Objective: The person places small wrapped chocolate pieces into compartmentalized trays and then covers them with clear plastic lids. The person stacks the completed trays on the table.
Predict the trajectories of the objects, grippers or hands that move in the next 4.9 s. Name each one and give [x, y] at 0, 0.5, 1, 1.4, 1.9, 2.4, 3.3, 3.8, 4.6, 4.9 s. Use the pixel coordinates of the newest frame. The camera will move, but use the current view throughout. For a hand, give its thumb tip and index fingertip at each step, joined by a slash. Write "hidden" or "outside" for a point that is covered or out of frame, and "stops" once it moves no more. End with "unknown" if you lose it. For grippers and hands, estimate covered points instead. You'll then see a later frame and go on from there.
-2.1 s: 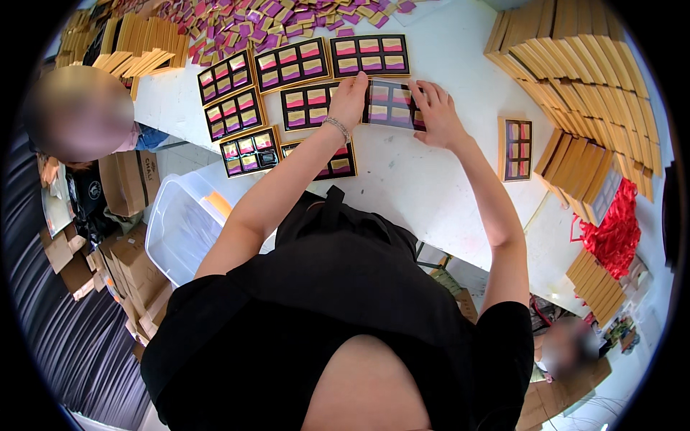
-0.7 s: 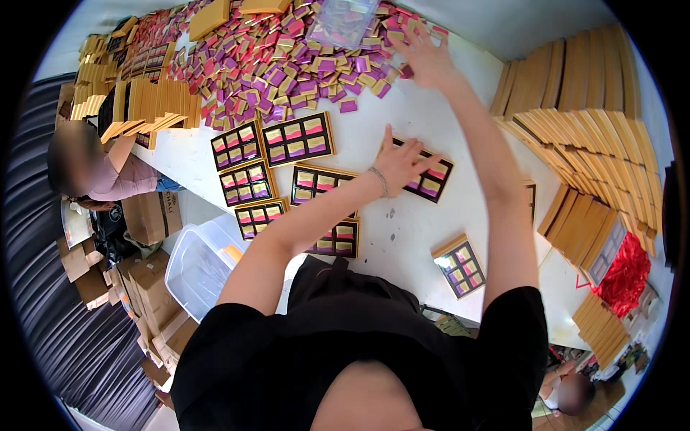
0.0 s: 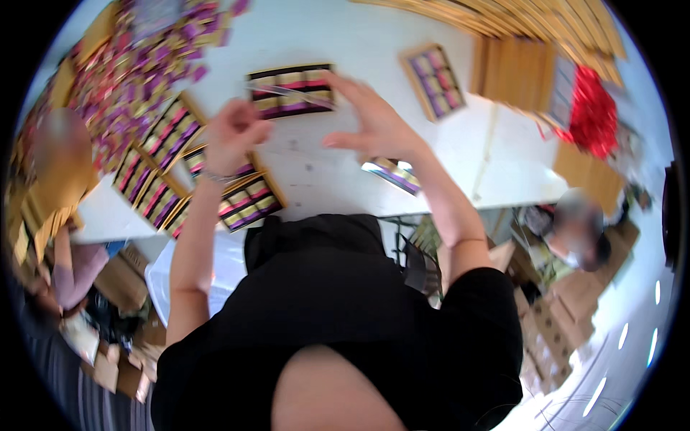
gold tray of chocolates: [291, 91] [289, 92] [294, 90] [287, 84] [308, 73] [325, 79] stops
gold tray of chocolates: [247, 203] [247, 203] [247, 203] [247, 203] [247, 203] [247, 203] [253, 188] [268, 187] [271, 186] [274, 185]
clear plastic lid: [291, 93] [287, 88] [294, 90] [287, 84] [308, 73] [325, 79] stops
clear plastic lid: hidden hidden hidden hidden [160, 4] [233, 155] [308, 147] [264, 187] [270, 187] [272, 188]
left hand: [269, 125]/[259, 117] [240, 82]/[238, 80] [256, 87]/[248, 80] [256, 84]/[246, 74] [163, 13]/[163, 21] [207, 163]/[214, 162] [241, 217]/[228, 209] [227, 199]/[226, 189] [244, 186]/[232, 176] [238, 190]/[234, 179]
right hand: [322, 147]/[326, 73] [307, 125]/[289, 72] [307, 118]/[290, 69] [298, 110]/[289, 63] [312, 102]/[331, 57] [281, 151]/[234, 147] [319, 182]/[326, 139] [304, 203]/[269, 182] [289, 205]/[257, 175] [300, 203]/[267, 175]

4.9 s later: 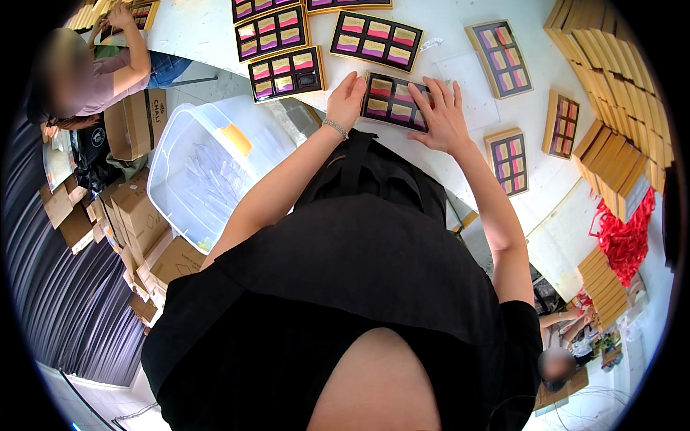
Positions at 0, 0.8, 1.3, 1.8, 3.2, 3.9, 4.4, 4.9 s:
gold tray of chocolates: [499, 59] [499, 59] [506, 71] [566, 140] hidden hidden hidden hidden
gold tray of chocolates: [397, 102] [398, 101] [504, 66] [564, 140] hidden hidden hidden hidden
gold tray of chocolates: [375, 41] [375, 41] [375, 41] [375, 41] [377, 40] [410, 59] [417, 56] [423, 55]
clear plastic lid: [397, 102] [399, 101] [508, 67] [569, 142] hidden hidden hidden hidden
clear plastic lid: [469, 93] [469, 93] hidden hidden hidden [419, 54] [420, 52] [434, 52]
left hand: [362, 81]/[357, 74] [371, 84]/[371, 69] [499, 30]/[490, 31] [576, 110]/[560, 86] [353, 44]/[348, 22] [369, 25]/[365, 24] [379, 28]/[376, 24] [366, 25]/[358, 20]
right hand: [411, 134]/[411, 84] [408, 132]/[415, 89] [515, 84]/[524, 90] [560, 155]/[559, 149] [509, 123]/[546, 124] [416, 96]/[414, 57] [419, 87]/[408, 47] [430, 92]/[439, 47]

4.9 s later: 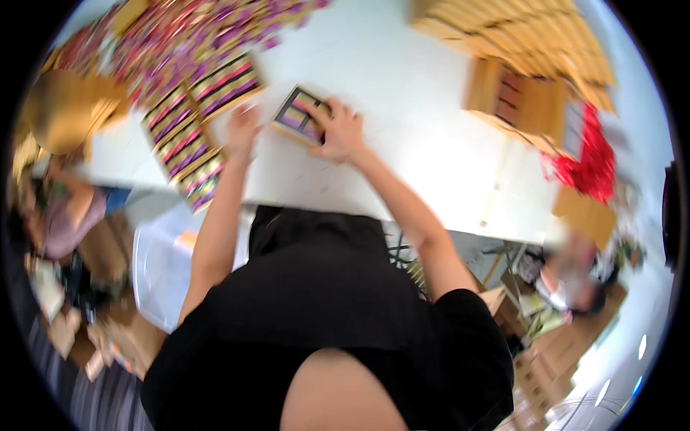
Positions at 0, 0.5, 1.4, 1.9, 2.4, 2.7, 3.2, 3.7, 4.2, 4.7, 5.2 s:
gold tray of chocolates: [306, 117] [573, 114] [575, 125] [575, 118] [583, 133] hidden hidden hidden hidden hidden hidden
gold tray of chocolates: [203, 181] [203, 181] [203, 181] [203, 181] [203, 181] [203, 181] [203, 181] [203, 181] [220, 172] [210, 178] [229, 166]
clear plastic lid: [306, 117] [576, 115] [580, 128] [580, 120] [587, 135] hidden hidden hidden hidden hidden hidden
clear plastic lid: hidden hidden hidden hidden hidden hidden hidden outside [212, 89] [232, 204] [304, 91]
left hand: [255, 109]/[249, 104] [230, 133]/[224, 123] [574, 117]/[556, 87] [582, 134]/[558, 95] [584, 144]/[557, 98] [550, 125]/[520, 83] [193, 172]/[165, 171] [206, 167]/[185, 156] [201, 189]/[198, 186] [203, 199]/[198, 190] [210, 179]/[199, 173]
right hand: [326, 147]/[315, 105] [559, 121]/[588, 109] [599, 150]/[582, 132] [593, 150]/[582, 136] [595, 166]/[583, 143] [583, 176]/[576, 167] [247, 103]/[223, 68] [251, 3]/outside [253, 116]/[238, 67] [262, 203]/[230, 148] [308, 134]/[319, 81]

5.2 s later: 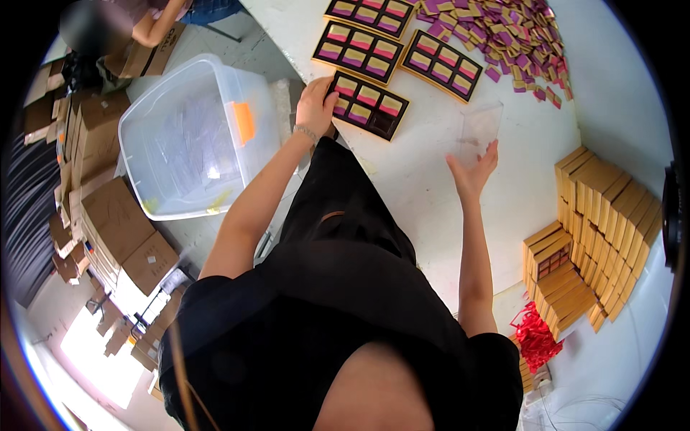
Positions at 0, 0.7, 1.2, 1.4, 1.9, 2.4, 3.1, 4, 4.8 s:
gold tray of chocolates: [368, 106] [430, 150] [430, 150] [430, 150] [428, 151] [428, 146] [499, 230] stops
clear plastic lid: [478, 131] [492, 194] [491, 211] [490, 209] [420, 146] [429, 144] hidden hidden [499, 233]
bunch of clear plastic lids: hidden hidden hidden hidden hidden hidden hidden [239, 146] [181, 160]
left hand: [337, 94]/[333, 79] [443, 28]/[437, 10] [449, 177]/[466, 172] [447, 171]/[464, 164] [386, 109]/[388, 101] [408, 130]/[407, 115] [252, 143]/[237, 125] [241, 156]/[254, 135] [185, 172]/[175, 154]
right hand: [445, 157]/[493, 139] [457, 198]/[500, 203] [470, 210]/[501, 221] [466, 211]/[500, 221] [437, 188]/[460, 148] [417, 168]/[439, 133] [272, 152]/[264, 122] [241, 160]/[233, 154] [233, 158]/[231, 134]

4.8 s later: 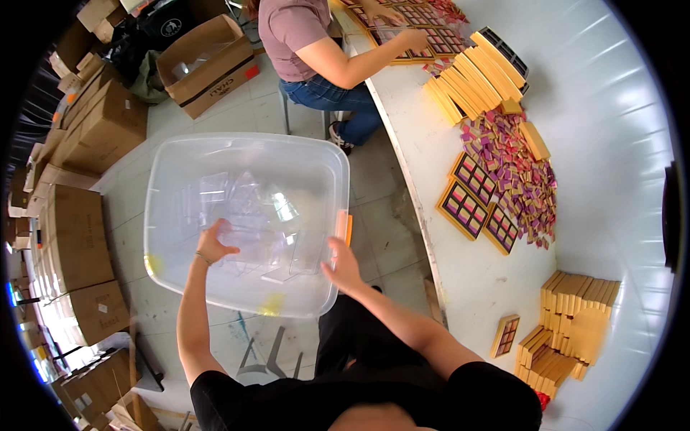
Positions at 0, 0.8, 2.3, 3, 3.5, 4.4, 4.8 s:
gold tray of chocolates: [499, 228] [499, 228] [488, 282] [488, 281] [482, 286] [478, 288] [475, 288]
bunch of clear plastic lids: [250, 239] [514, 284] [532, 274] stops
left hand: [235, 252]/[229, 226] [512, 275]/[501, 255] [479, 252]/[473, 246] [476, 256]/[473, 249] [473, 261]/[467, 253] [473, 263]/[468, 255] [481, 267]/[477, 259]
right hand: [322, 264]/[328, 240] [499, 308]/[498, 305] [463, 280]/[487, 259] [469, 279]/[491, 258] [468, 292]/[490, 268] [468, 288]/[489, 269] [462, 280]/[484, 262]

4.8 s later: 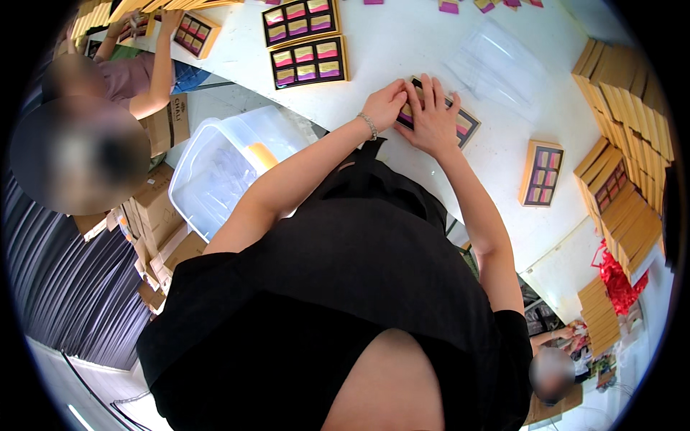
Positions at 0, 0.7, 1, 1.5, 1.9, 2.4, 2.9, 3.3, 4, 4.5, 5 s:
gold tray of chocolates: [438, 116] [515, 189] stops
gold tray of chocolates: [308, 61] [327, 72] [357, 106] [392, 115] [407, 120] [414, 134] [447, 183] [447, 183] [447, 183] [447, 183] [446, 189]
gold tray of chocolates: [301, 20] [316, 19] [352, 50] [404, 61] [404, 61] [404, 61] [404, 61] [404, 61] [401, 61] [402, 55] [447, 183]
clear plastic lid: [439, 116] [514, 190] stops
clear plastic lid: hidden [492, 62] [488, 63] [409, 119] [410, 120] [414, 134] [447, 183] [447, 183] [447, 183] [447, 183] hidden
clear plastic lid: hidden hidden hidden hidden hidden hidden [486, 57] [486, 61] [400, 61] [401, 55] [448, 185]
left hand: [406, 95]/[406, 83] [327, 58]/[321, 30] [362, 92]/[362, 62] [345, 83]/[337, 74] [366, 98]/[355, 90] [384, 115]/[380, 100] [356, 63]/[346, 62] [353, 41]/[343, 39] [340, 31]/[335, 27] [373, 48]/[356, 36] [432, 170]/[435, 142]
right hand: [400, 120]/[411, 83] [491, 70]/[515, 31] [491, 79]/[506, 36] [405, 159]/[400, 111] [387, 146]/[383, 105] [384, 152]/[396, 116] [502, 54]/[519, 24] [514, 52]/[517, 48] [421, 102]/[420, 46] [404, 80]/[407, 35] [439, 205]/[489, 192]

